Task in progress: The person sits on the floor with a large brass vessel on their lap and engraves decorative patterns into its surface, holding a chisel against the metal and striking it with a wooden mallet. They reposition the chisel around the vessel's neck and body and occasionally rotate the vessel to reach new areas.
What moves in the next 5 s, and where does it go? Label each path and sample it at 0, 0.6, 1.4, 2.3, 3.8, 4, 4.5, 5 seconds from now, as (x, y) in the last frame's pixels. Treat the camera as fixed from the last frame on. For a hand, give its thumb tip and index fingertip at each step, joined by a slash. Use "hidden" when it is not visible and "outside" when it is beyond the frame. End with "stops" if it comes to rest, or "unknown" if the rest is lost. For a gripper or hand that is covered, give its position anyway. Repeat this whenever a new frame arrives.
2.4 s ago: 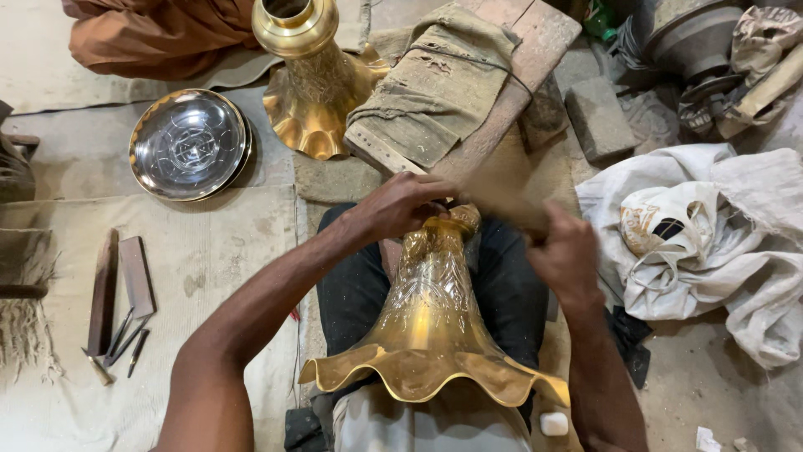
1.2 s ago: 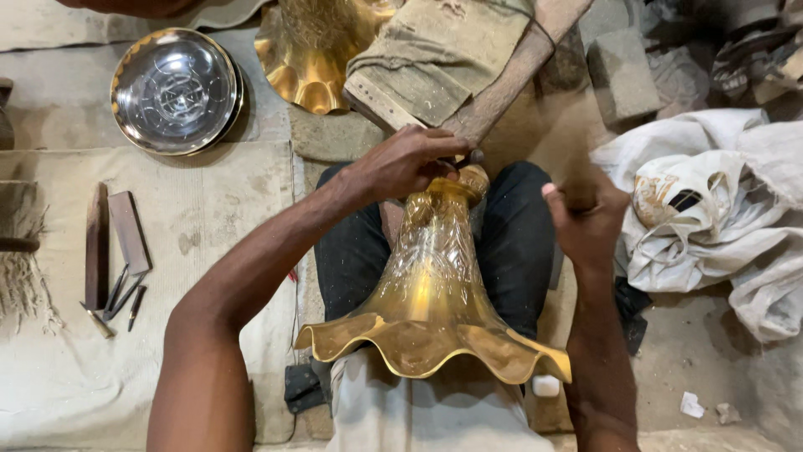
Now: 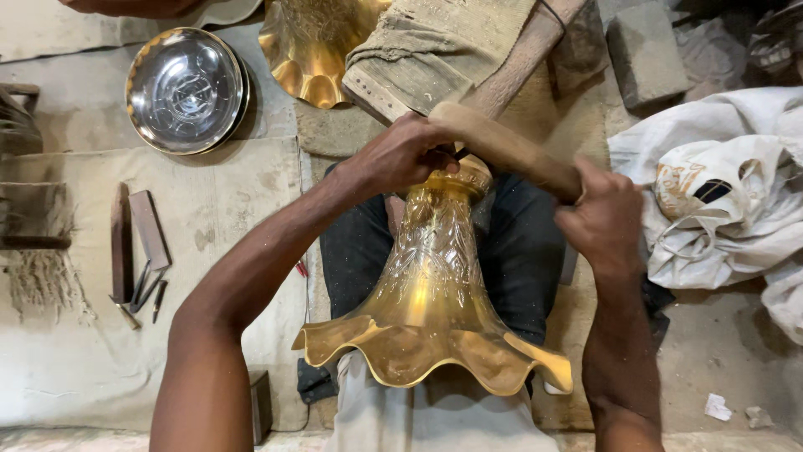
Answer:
wooden stick mallet: (512, 152) (526, 145) (541, 136) (593, 147) (466, 151) (470, 152) (477, 155) (481, 152)
small steel chisel: (458, 154) (460, 151) (469, 149) (469, 149) (438, 164) (440, 160) stops
left hand: (456, 159)/(479, 144) (451, 161)/(468, 148) (459, 157)/(481, 143) (458, 156)/(480, 140) (437, 164)/(447, 148) (439, 165)/(447, 141) (439, 165)/(450, 146) (438, 167)/(448, 149)
right hand: (552, 192)/(566, 178) (542, 179)/(557, 168) (550, 178)/(568, 165) (549, 184)/(570, 179) (513, 210)/(533, 154) (516, 217)/(537, 162) (517, 223)/(544, 170) (519, 226)/(549, 176)

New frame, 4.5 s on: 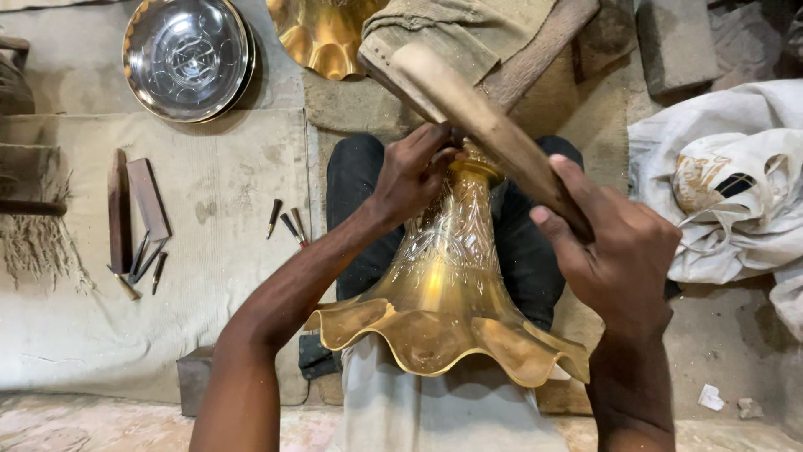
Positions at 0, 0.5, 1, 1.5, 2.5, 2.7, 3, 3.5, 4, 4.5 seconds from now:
wooden stick mallet: (497, 138) (501, 135) (512, 123) (530, 108) (510, 140) (520, 135) (512, 137) (506, 133) (526, 126) (507, 138)
small steel chisel: (454, 139) (456, 139) (463, 138) (469, 136) (469, 137) (471, 133) (471, 135) (467, 133) (463, 131) (457, 136)
left hand: (451, 147)/(464, 127) (450, 148)/(462, 130) (455, 147)/(467, 135) (455, 146)/(474, 129) (460, 144)/(479, 124) (470, 140)/(481, 123) (469, 141)/(481, 127) (469, 137)/(477, 127) (454, 143)/(467, 126) (444, 145)/(464, 128)
right hand: (533, 211)/(567, 157) (535, 214)/(572, 163) (539, 219)/(573, 174) (542, 212)/(582, 163) (545, 215)/(584, 170) (549, 216)/(584, 167) (546, 215)/(585, 168) (544, 215)/(584, 164) (540, 215)/(578, 161) (535, 219)/(568, 164)

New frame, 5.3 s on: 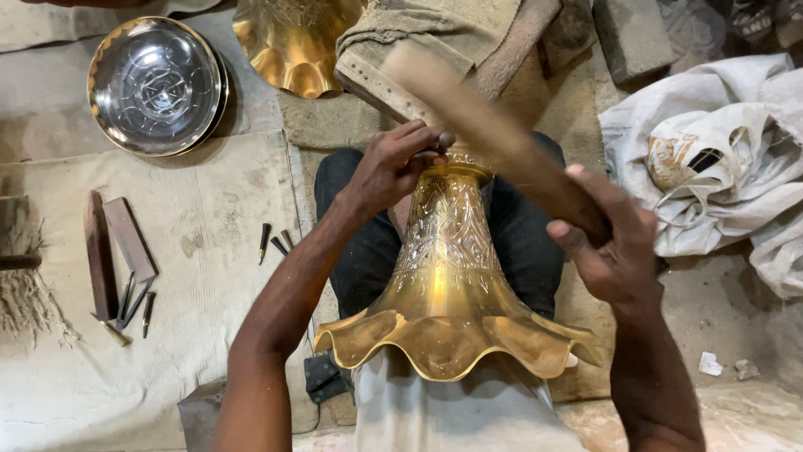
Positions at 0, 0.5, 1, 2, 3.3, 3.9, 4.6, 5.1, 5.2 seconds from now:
engraved brass vase with fluted rim: (448, 271) (449, 270) (453, 267) (464, 265) (469, 269) stops
wooden stick mallet: (504, 141) (500, 136) (510, 161) (548, 101) (604, 95) (517, 123) (551, 111) (648, 56) (519, 111)
small steel chisel: (442, 144) (447, 145) (454, 143) (468, 140) (474, 137) (464, 143) (473, 131) stops
left hand: (437, 156)/(450, 138) (442, 158)/(453, 141) (438, 143)/(447, 137) (459, 155)/(471, 137) (464, 150)/(473, 137) (465, 145)/(477, 131) (466, 142)/(478, 130) (464, 140)/(473, 132) (466, 139)/(472, 134)
right hand: (540, 224)/(565, 168) (540, 219)/(562, 169) (554, 228)/(583, 174) (565, 133)/(574, 123) (583, 122)/(600, 125) (578, 126)/(592, 125) (584, 129)/(591, 127) (570, 125)/(586, 128) (575, 119)/(590, 125)

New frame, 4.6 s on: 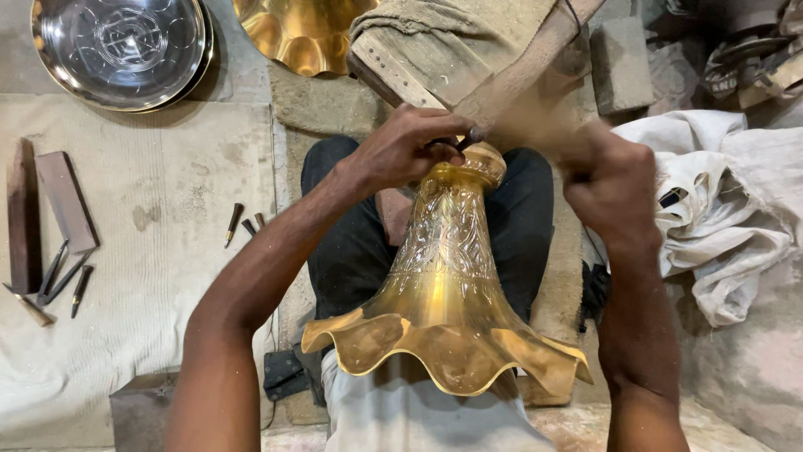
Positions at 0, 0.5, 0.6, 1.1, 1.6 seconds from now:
wooden stick mallet: (546, 132) (640, 96) (514, 126) (569, 128) (586, 104)
small steel chisel: (468, 139) (467, 138) (463, 142) (466, 138) (395, 98)
left hand: (460, 149)/(473, 139) (458, 147)/(468, 140) (460, 146)/(467, 142) (458, 146)/(472, 133) (421, 123)/(420, 109)
right hand: (573, 154)/(580, 153) (560, 148)/(575, 153) (565, 143)/(578, 151) (570, 149)/(585, 155) (569, 175)/(603, 151)

